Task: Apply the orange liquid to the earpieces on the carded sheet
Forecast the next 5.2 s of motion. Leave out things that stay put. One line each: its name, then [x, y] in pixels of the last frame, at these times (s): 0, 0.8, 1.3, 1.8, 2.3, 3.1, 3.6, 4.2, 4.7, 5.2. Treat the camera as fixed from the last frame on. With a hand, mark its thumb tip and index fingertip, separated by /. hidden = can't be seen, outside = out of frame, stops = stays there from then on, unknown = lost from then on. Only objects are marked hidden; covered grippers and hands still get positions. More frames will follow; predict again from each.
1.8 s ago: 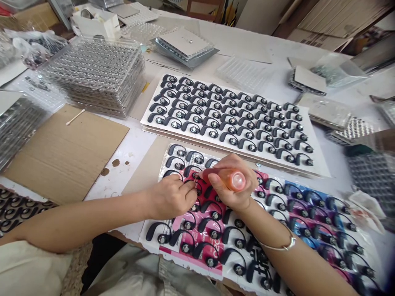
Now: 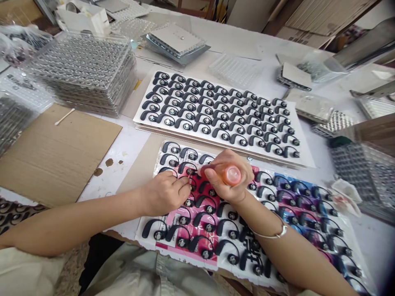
orange liquid squeeze bottle: [221, 173] [223, 173] [247, 148] [229, 171] [227, 171] [225, 177] [220, 182] [218, 184] [229, 161] [240, 138]
thin pink applicator stick: [172, 197] [172, 199] [172, 195] [157, 165] [161, 165] [161, 165] [161, 166] [161, 167] [161, 163] [178, 180]
left hand: [187, 189]/[188, 186] [187, 187]/[186, 186] [185, 185]/[185, 185] [176, 161]/[178, 158] [177, 162]/[178, 159] [176, 162]/[178, 159] [177, 162]/[180, 160] [178, 164]/[180, 162] [178, 160]/[179, 158] [192, 170]/[194, 167]
right hand: [205, 168]/[213, 168] [206, 168]/[213, 167] [243, 138]/[238, 144] [230, 167]/[225, 163] [222, 167]/[220, 164] [214, 174]/[217, 169] [208, 181]/[212, 172] [205, 184]/[211, 173] unknown

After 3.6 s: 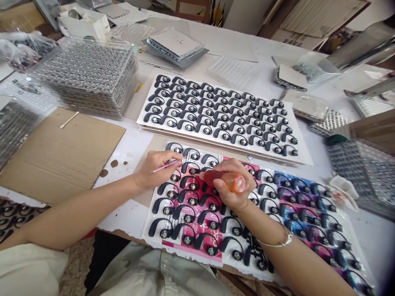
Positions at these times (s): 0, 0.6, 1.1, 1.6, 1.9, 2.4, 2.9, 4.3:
orange liquid squeeze bottle: [223, 180] [222, 182] [232, 160] [242, 138] [230, 148] [222, 152] [221, 155] [222, 156]
thin pink applicator stick: [165, 166] [166, 167] [165, 163] [183, 180] [184, 183] [184, 186] stops
left hand: [181, 162]/[183, 161] [182, 165]/[184, 162] [182, 160]/[183, 158] [196, 170]/[197, 167] [194, 169]/[196, 167] [195, 170]/[195, 169] stops

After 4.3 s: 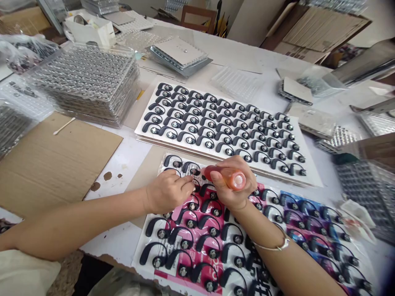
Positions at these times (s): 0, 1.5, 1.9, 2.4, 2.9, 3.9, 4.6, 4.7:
thin pink applicator stick: [180, 206] [179, 206] [179, 205] [166, 175] [149, 166] stops
left hand: [194, 189]/[191, 187] [192, 188]/[191, 186] [191, 187]/[191, 187] [181, 171]/[185, 168] [165, 161]/[165, 158] stops

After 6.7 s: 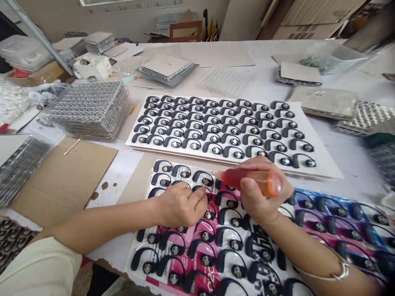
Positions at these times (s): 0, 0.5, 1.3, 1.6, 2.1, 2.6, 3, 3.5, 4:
orange liquid squeeze bottle: [250, 180] [243, 180] [233, 182] [232, 185] [232, 186] [233, 187] [233, 186] [237, 186] [241, 186]
right hand: [241, 178]/[241, 170] [235, 176]/[236, 171] [219, 179]/[226, 174] [218, 182]/[225, 176] [217, 184]/[224, 178] [216, 184]/[225, 178] [217, 182]/[225, 178] [221, 179]/[229, 178] [229, 181]/[235, 176]

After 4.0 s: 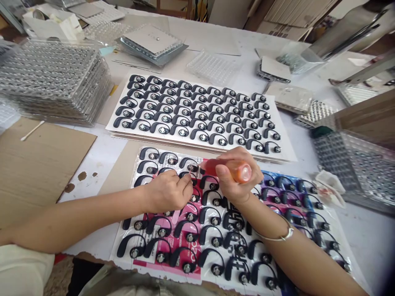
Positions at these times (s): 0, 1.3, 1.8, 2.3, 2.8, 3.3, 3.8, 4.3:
thin pink applicator stick: [178, 208] [178, 207] [179, 206] [122, 170] [119, 162] [121, 162] stops
left hand: [190, 186]/[189, 182] [189, 186]/[189, 182] [191, 186]/[190, 184] [143, 159]/[145, 154] [139, 154]/[139, 150] [141, 154]/[142, 150] stops
right hand: [216, 165]/[221, 160] [213, 169]/[219, 162] [214, 169]/[220, 163] [214, 170]/[221, 167] [217, 170]/[222, 165] [214, 171]/[219, 165] stops

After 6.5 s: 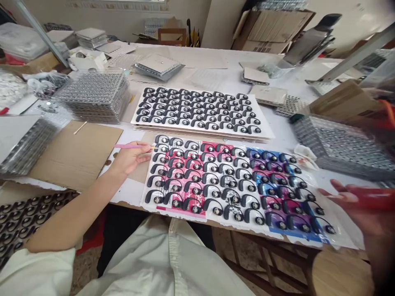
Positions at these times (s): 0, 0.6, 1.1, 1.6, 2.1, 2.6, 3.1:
orange liquid squeeze bottle: hidden [382, 210] [310, 186] [243, 163] [181, 143] [179, 149] [173, 153]
thin pink applicator stick: [132, 146] [143, 153] [112, 154] [111, 152] [145, 178] [147, 181] [148, 185]
pink, white and blue card of earpieces: [227, 182] [226, 186] [198, 185] [186, 180] stops
left hand: [154, 147]/[149, 146] [161, 160]/[160, 157] [132, 156]/[131, 155] [128, 149]/[131, 146] [152, 167]/[157, 166] [153, 168]/[158, 166] [156, 171]/[158, 169]

